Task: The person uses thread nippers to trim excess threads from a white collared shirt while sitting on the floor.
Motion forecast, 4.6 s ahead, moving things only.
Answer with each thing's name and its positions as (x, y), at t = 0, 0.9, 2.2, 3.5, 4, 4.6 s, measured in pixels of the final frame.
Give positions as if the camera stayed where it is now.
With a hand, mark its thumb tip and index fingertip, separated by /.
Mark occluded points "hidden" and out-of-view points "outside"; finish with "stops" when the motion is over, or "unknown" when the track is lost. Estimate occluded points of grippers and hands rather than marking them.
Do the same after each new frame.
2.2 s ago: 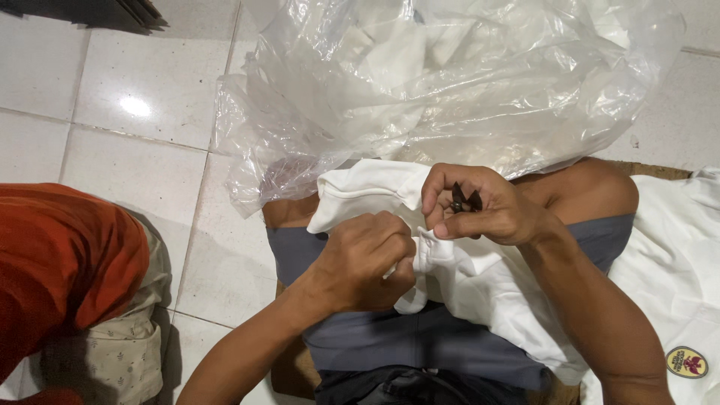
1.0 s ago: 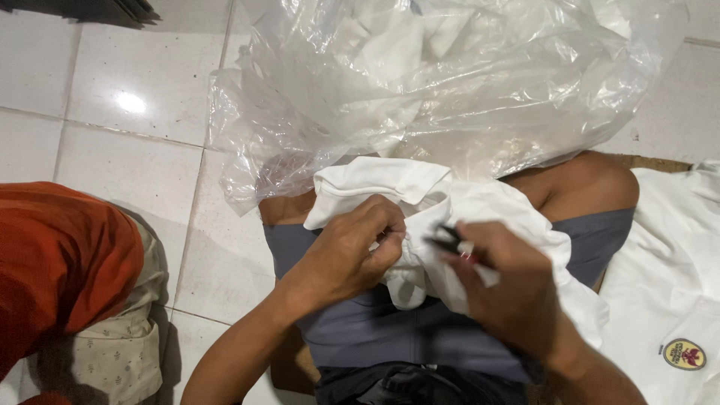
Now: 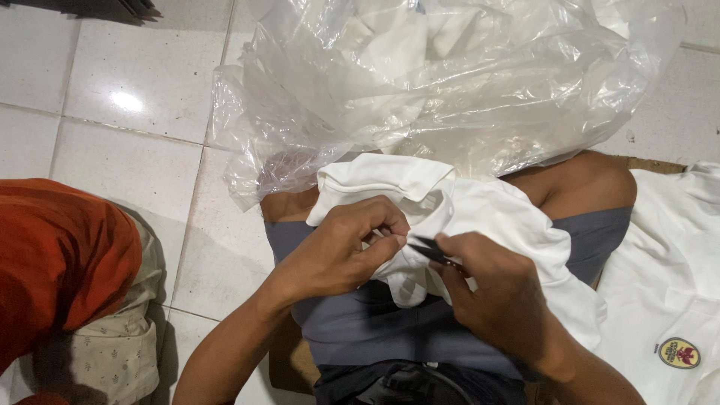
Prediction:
white collared shirt: (461, 225) (458, 238) (455, 237) (454, 272) (401, 277) (376, 273)
thread nippers: (439, 253) (512, 267) (532, 262) (482, 237) (375, 215) (407, 199)
left hand: (400, 239)/(401, 243) (430, 279)/(416, 265) (433, 324)/(428, 322) (391, 246)/(398, 244) (264, 271)/(276, 266) (259, 263)/(271, 257)
right hand: (440, 263)/(438, 243) (461, 268)/(463, 256) (462, 248)/(467, 233) (451, 243)/(433, 226) (367, 229)/(343, 207) (406, 190)/(405, 177)

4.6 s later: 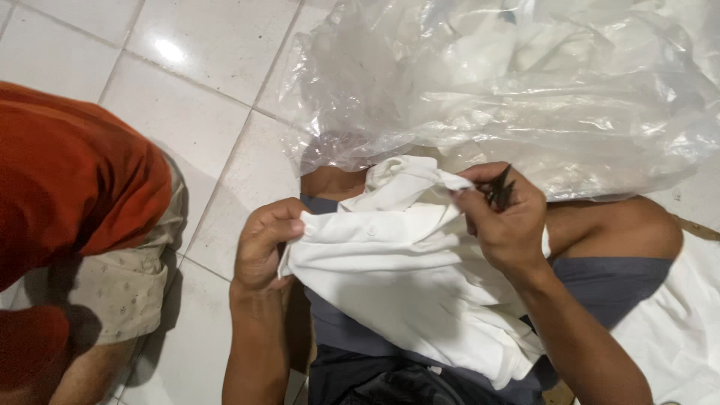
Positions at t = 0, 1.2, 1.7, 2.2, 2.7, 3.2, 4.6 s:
white collared shirt: (411, 264) (414, 268) (429, 237) (445, 262) (443, 251) (440, 263) (443, 278)
thread nippers: (498, 191) hidden (542, 391) stops
left hand: (299, 228)/(310, 226) (311, 203)/(312, 197) (373, 230)/(374, 213) (434, 231)/(427, 231) (424, 233)/(424, 231) (410, 248)/(407, 243) (426, 220)/(417, 226)
right hand: (458, 190)/(461, 177) (414, 217)/(436, 176) (509, 86)/(529, 91) (457, 185)/(466, 154) (467, 143)/(477, 102) (429, 218)/(434, 206) (433, 230)/(429, 221)

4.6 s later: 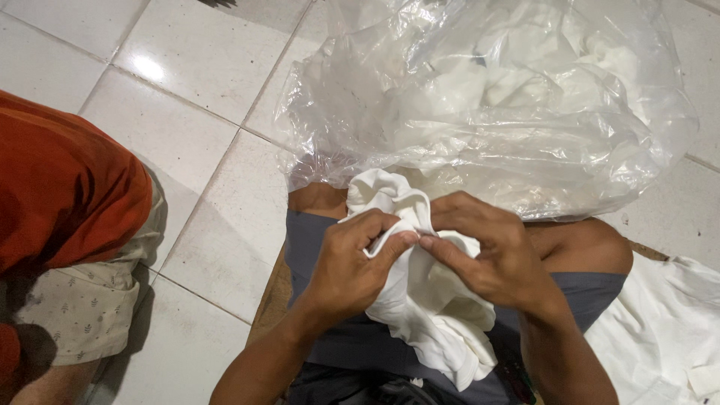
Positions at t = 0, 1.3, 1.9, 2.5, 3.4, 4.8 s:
white collared shirt: (428, 287) (413, 267) (411, 266) (411, 265) (413, 265) (420, 268)
thread nippers: (516, 380) hidden hidden hidden hidden (509, 395)
left hand: (412, 234)/(403, 240) (355, 254)/(357, 253) (366, 250)/(365, 251) (364, 249)/(367, 249) (369, 251)/(372, 248) (337, 217)/(336, 222)
right hand: (419, 242)/(416, 233) (435, 235)/(440, 243) (426, 243)/(431, 255) (429, 239)/(430, 246) (428, 248)/(434, 249) (520, 366)/(526, 381)

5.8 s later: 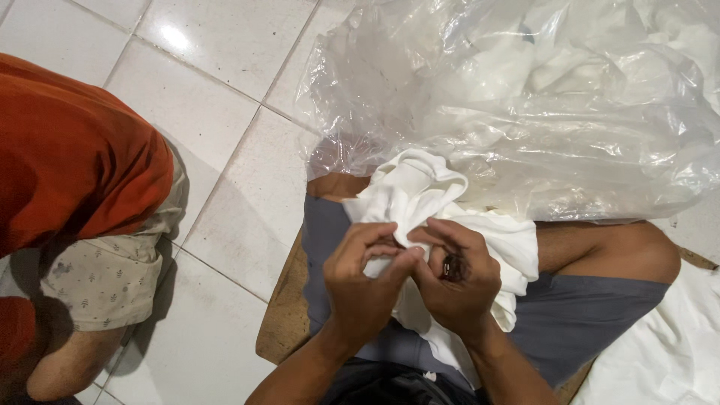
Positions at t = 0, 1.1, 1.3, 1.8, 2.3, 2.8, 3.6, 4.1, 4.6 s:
white collared shirt: (433, 242) (434, 250) (430, 251) (447, 256) (438, 275) (424, 271) (431, 246) stops
thread nippers: (452, 267) (460, 242) (453, 250) (457, 245) (462, 239) (447, 240) (437, 252) (431, 251) (430, 252)
left hand: (418, 248)/(396, 230) (423, 228)/(418, 218) (405, 222)/(413, 227) (417, 237)/(393, 217) (412, 242)/(395, 225) (393, 235)/(399, 237) (405, 244)/(405, 247) (404, 244)/(406, 253) (405, 249)/(405, 256)
right hand: (413, 247)/(435, 222) (418, 230)/(429, 221) (409, 236)/(427, 221) (401, 347)/(390, 353) (418, 231)/(416, 220) (412, 234)/(418, 224) (451, 258)/(452, 250) (445, 253)/(441, 246) (444, 258)/(439, 247)

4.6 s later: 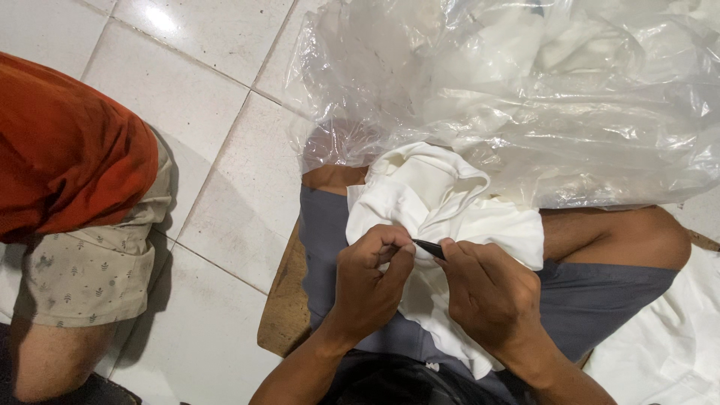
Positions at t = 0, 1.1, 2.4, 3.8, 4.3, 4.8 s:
white collared shirt: (436, 236) (444, 263) (465, 238) (487, 243) (497, 227) (488, 214)
thread nippers: (434, 249) (510, 362) hidden hidden hidden hidden
left hand: (408, 246)/(408, 253) (377, 207)/(381, 207) (466, 175)/(465, 149) (517, 203)/(540, 210) (507, 234)/(538, 208) (489, 246)/(520, 222)
right hand: (449, 254)/(444, 243) (506, 377)/(516, 347) (508, 178)/(525, 146) (523, 219)/(534, 224) (535, 225)/(556, 239) (530, 252)/(545, 259)

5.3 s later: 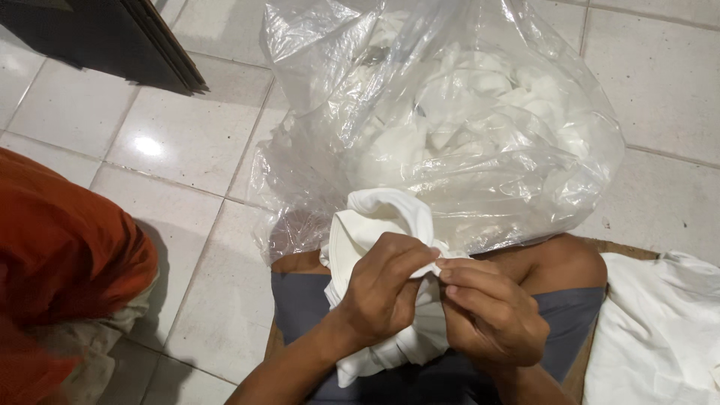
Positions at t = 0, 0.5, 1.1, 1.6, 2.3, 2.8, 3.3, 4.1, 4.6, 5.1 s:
white collared shirt: (391, 276) (402, 284) (408, 295) (413, 290) (419, 318) (436, 370) (449, 317) (438, 292) (432, 304) (429, 299)
left hand: (415, 266)/(432, 252) (425, 273)/(439, 263) (419, 263)/(409, 265) (402, 288)/(397, 249) (443, 287)/(452, 255) (492, 348)/(492, 310) (467, 264)/(460, 230) (469, 282)/(483, 260) (458, 260)/(446, 253) (458, 265)/(455, 255)
right hand: (438, 278)/(452, 291) (446, 282)/(468, 280) (456, 249)/(457, 243) (469, 211)/(473, 198) (465, 258)/(455, 245) (513, 286)/(508, 268) (533, 218)/(529, 233) (483, 227)/(488, 216) (467, 267)/(482, 252) (469, 267)/(482, 255)

